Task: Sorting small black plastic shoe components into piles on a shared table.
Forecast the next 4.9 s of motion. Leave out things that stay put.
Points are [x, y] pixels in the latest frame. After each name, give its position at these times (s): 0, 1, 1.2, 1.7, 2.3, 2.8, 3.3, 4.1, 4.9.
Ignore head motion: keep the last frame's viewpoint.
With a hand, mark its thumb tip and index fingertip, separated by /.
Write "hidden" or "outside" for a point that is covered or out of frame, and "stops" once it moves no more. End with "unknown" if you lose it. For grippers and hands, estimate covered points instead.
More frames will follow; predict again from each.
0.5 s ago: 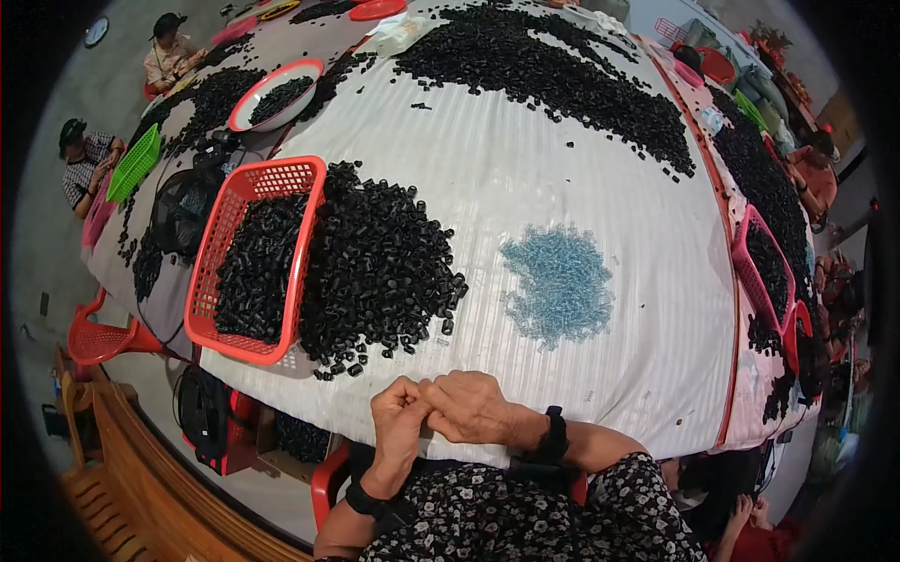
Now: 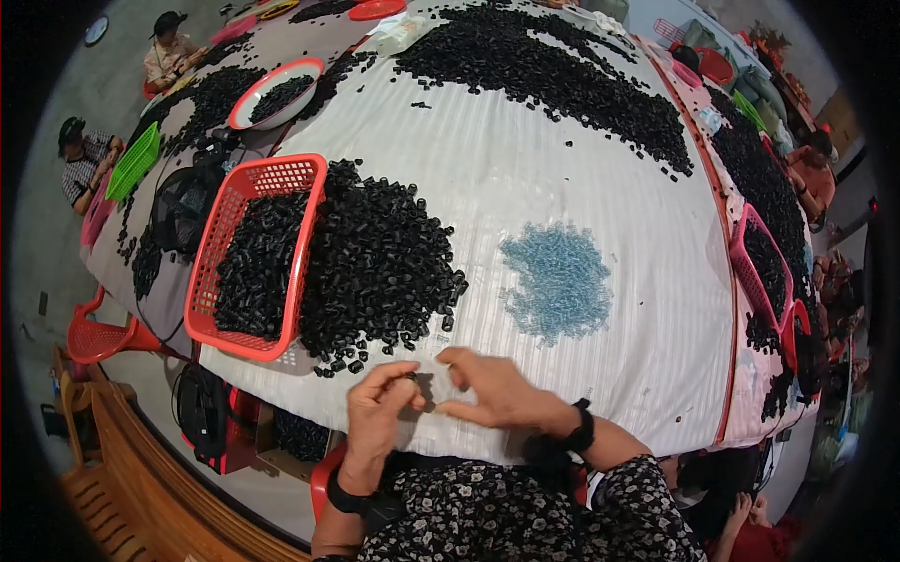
small black plastic piece: [412, 377] [276, 326] [258, 321] hidden hidden hidden hidden hidden hidden
small black plastic piece: hidden hidden hidden hidden hidden hidden [434, 340] [440, 364] [451, 366]
small translucent blue plastic insert: hidden hidden hidden hidden hidden [499, 314] [484, 329] [465, 361] [463, 365]
left hand: [409, 381]/[413, 364] [282, 328]/[275, 313] [268, 321]/[257, 307] [261, 304]/[249, 298] [255, 314]/[243, 297] [450, 331]/[451, 327] [435, 348]/[436, 334] [439, 365]/[443, 357] [438, 364]/[444, 360]
right hand: [450, 393]/[449, 366] [516, 272]/[512, 265] [517, 275]/[517, 269] [494, 331]/[500, 323] [472, 349]/[475, 344] [500, 320]/[502, 316] [490, 331]/[490, 326] [471, 358]/[468, 352] [469, 365]/[467, 361]

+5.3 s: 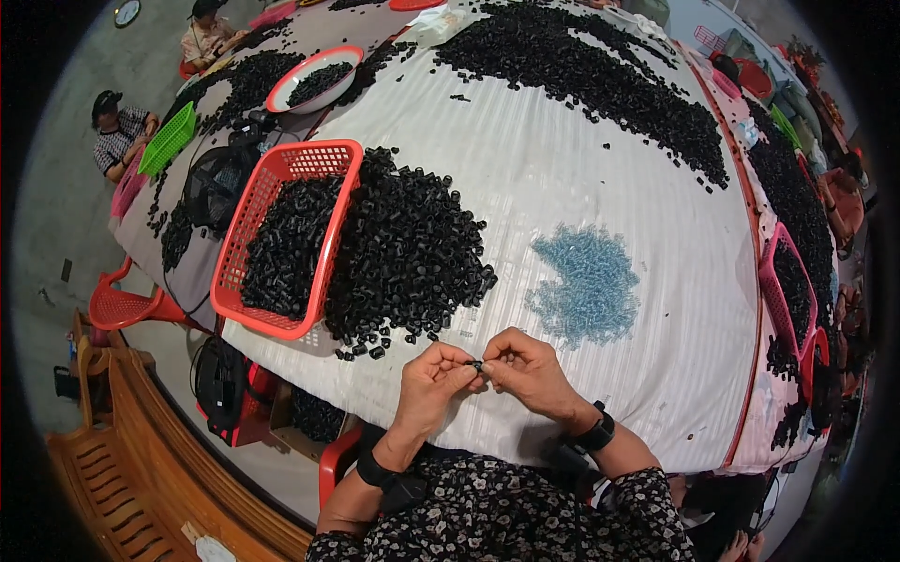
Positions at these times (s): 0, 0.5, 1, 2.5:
small black plastic piece: [477, 365] [474, 400] [465, 403] [467, 376]
left hand: [469, 364]/[468, 357] [470, 400]/[468, 394] [465, 404]/[471, 392] [466, 380]/[465, 372]
right hand: [490, 363]/[489, 363] [478, 398]/[487, 396] [470, 407]/[477, 399] [481, 378]/[472, 368]

